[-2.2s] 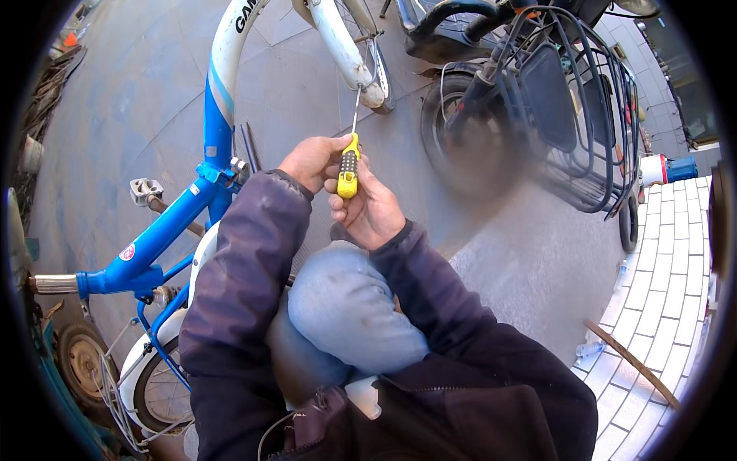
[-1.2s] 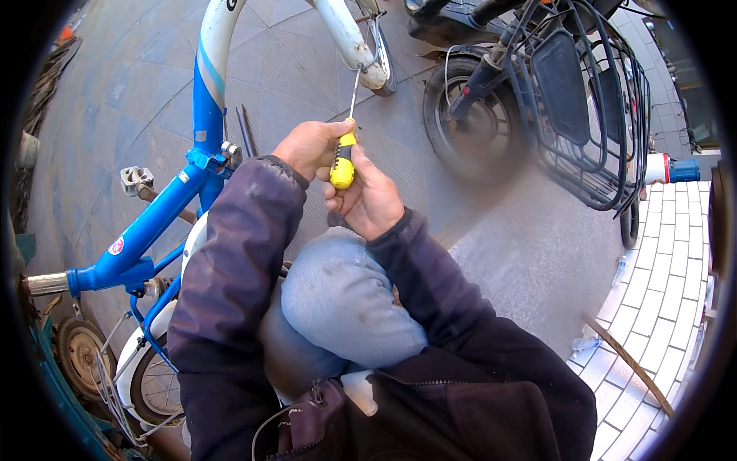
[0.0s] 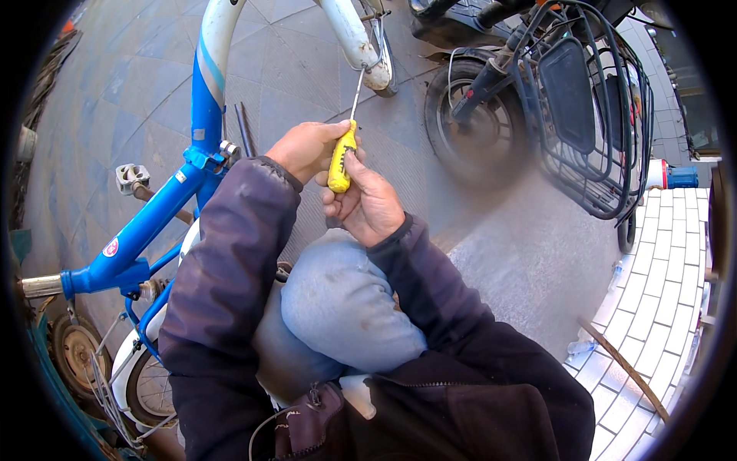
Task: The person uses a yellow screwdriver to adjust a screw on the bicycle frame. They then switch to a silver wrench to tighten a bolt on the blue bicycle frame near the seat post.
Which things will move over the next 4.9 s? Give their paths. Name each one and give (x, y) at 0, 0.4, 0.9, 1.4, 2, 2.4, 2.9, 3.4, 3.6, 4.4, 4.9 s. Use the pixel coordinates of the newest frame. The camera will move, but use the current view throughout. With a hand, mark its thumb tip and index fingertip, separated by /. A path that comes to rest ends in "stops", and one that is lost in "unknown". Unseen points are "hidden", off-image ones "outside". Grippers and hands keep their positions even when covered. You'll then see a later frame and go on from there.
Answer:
right hand: (356, 151)/(330, 159) (362, 147)/(335, 149) (363, 147)/(333, 155) (363, 147)/(340, 157) (365, 146)/(338, 152) (363, 149)/(331, 156) (364, 149)/(337, 153) (366, 147)/(338, 156) (366, 147)/(340, 149) (374, 136)/(344, 152) (370, 138)/(345, 145)

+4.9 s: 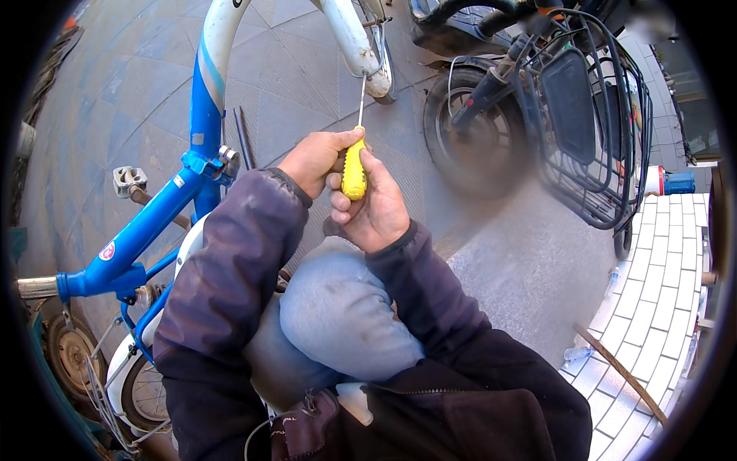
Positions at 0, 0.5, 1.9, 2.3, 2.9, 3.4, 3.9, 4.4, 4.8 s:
yellow-handled screwdriver: (356, 150) (359, 148) (352, 155) (358, 165) (360, 164) stops
left hand: (359, 128)/(366, 150) (358, 127)/(368, 147) (354, 129)/(363, 149) (363, 144)/(371, 166) (365, 142)/(372, 163) (365, 143)/(372, 164) stops
right hand: (371, 146)/(345, 153) (369, 147)/(344, 157) (364, 148)/(342, 155) (365, 163)/(343, 180) (369, 162)/(344, 183) (370, 164)/(344, 184) (371, 164)/(345, 186) (368, 165)/(347, 186) (363, 168)/(347, 186)

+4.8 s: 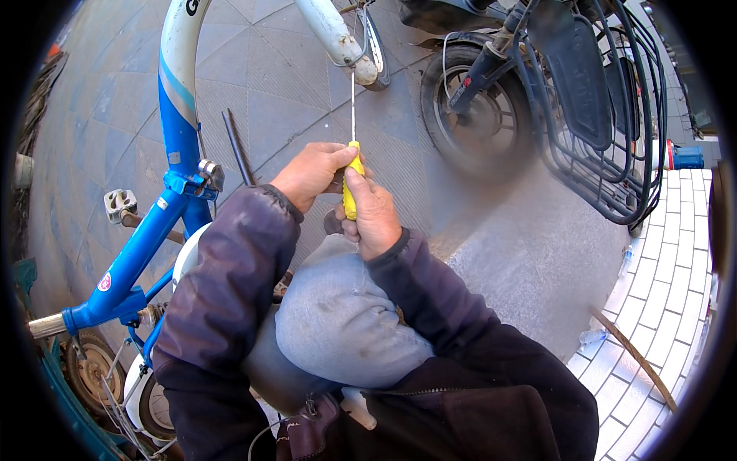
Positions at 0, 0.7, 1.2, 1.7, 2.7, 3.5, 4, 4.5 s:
right hand: (352, 166)/(339, 185) (368, 158)/(343, 177) (361, 169)/(339, 179) (362, 177)/(342, 185) (360, 187)/(341, 188) (365, 190)/(341, 195) stops

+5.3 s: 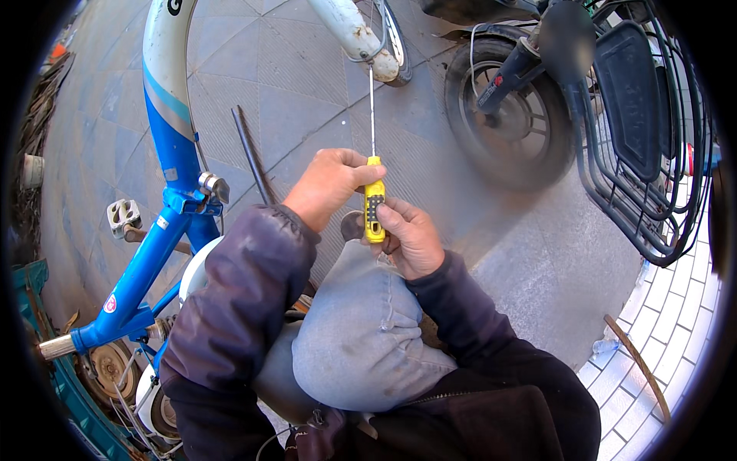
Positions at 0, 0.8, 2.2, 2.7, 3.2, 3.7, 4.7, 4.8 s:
left hand: (379, 165)/(374, 172) (381, 167)/(372, 170) (377, 163)/(376, 171) (383, 166)/(372, 170) (378, 157)/(379, 170) (378, 154)/(385, 168) stops

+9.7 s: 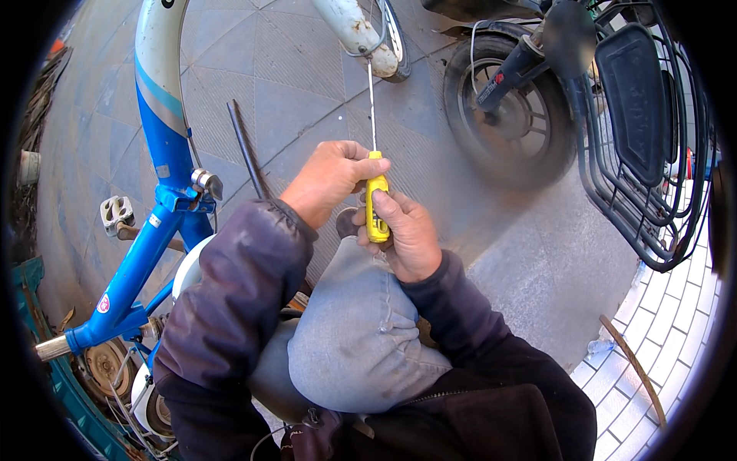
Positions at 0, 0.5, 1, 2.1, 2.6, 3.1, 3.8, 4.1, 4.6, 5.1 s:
left hand: (386, 157)/(378, 165) (382, 151)/(389, 166) (383, 154)/(373, 161) (378, 148)/(380, 162) (379, 144)/(379, 158) (382, 153)/(374, 166) (375, 150)/(383, 167) (380, 155)/(375, 164) (382, 147)/(372, 160) (372, 145)/(382, 165)
right hand: (382, 191)/(362, 197) (383, 197)/(363, 190) (397, 191)/(361, 196) (386, 192)/(355, 196) (396, 188)/(354, 196) (387, 193)/(355, 200) (377, 199)/(357, 199) (378, 200)/(352, 205) (391, 191)/(350, 200) (389, 191)/(352, 202)

